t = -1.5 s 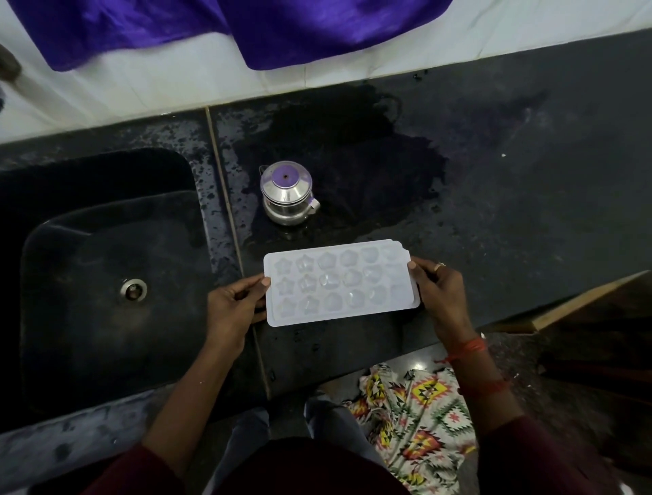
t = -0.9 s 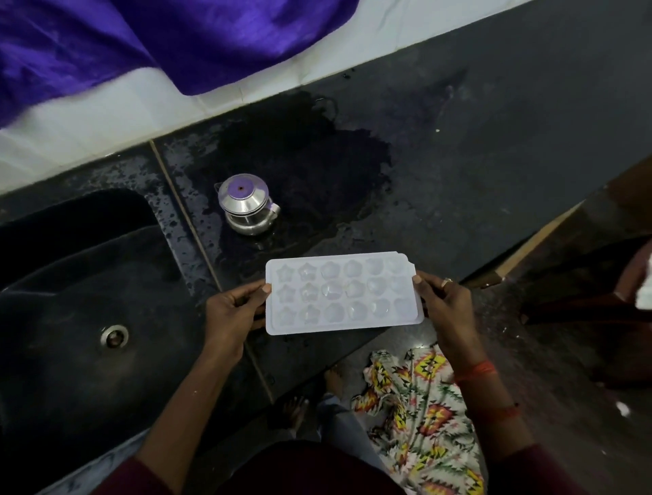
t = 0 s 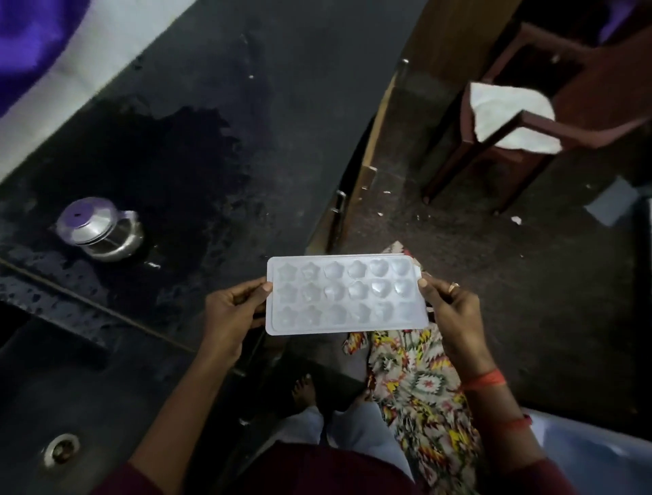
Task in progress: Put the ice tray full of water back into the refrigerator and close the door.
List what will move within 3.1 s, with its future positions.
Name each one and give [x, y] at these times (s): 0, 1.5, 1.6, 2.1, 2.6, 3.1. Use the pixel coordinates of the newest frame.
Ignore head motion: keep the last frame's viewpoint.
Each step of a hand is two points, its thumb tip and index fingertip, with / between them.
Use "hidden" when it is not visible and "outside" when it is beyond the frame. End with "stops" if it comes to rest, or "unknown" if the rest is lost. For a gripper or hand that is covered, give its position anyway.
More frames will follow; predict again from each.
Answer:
white plastic ice tray: [346, 294] outside outside outside outside outside
left hand: [271, 287]/[270, 276] [603, 378]/[602, 367] [623, 388]/[621, 376] outside outside outside
right hand: [420, 283]/[413, 277] outside outside outside outside outside

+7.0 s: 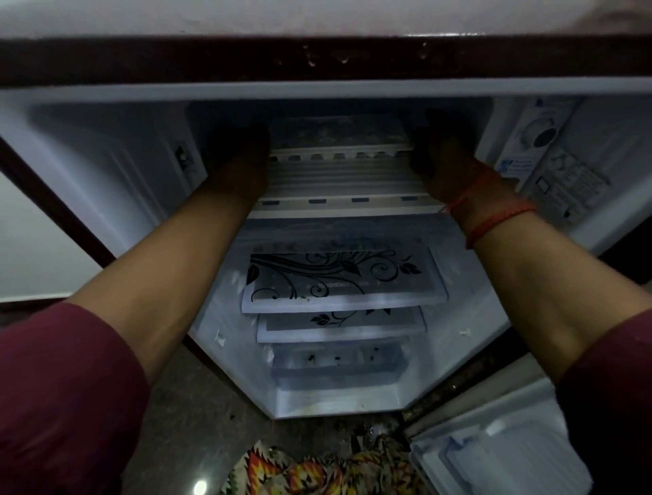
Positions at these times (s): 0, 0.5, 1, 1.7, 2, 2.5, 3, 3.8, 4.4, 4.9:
maroon refrigerator door: [530, 439] [530, 439] [530, 439] [530, 439] outside outside outside outside [514, 484] [460, 406]

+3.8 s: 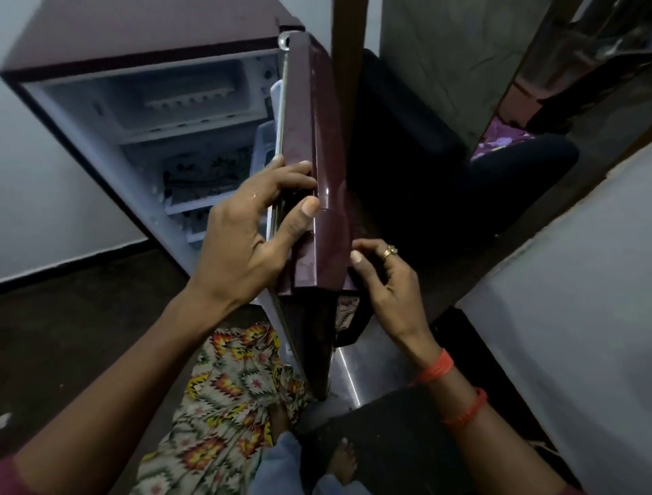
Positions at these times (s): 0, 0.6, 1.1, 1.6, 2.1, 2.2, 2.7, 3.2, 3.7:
maroon refrigerator door: [311, 240] [258, 205] [230, 184] [222, 157] [218, 150] stops
left hand: [310, 200]/[311, 185] [148, 207]/[145, 161] [28, 144]/[36, 130] outside outside/[0, 58] outside/[3, 56] outside/[19, 65] [1, 88]/outside [38, 154]/[1, 124]
right hand: [354, 254]/[345, 251] [208, 262]/[227, 303] [107, 224]/[123, 261] [72, 184]/[83, 212] [61, 152]/[73, 181] [62, 150]/[74, 179] [57, 151]/[71, 183] [85, 160]/[88, 149] [104, 139]/[89, 90]

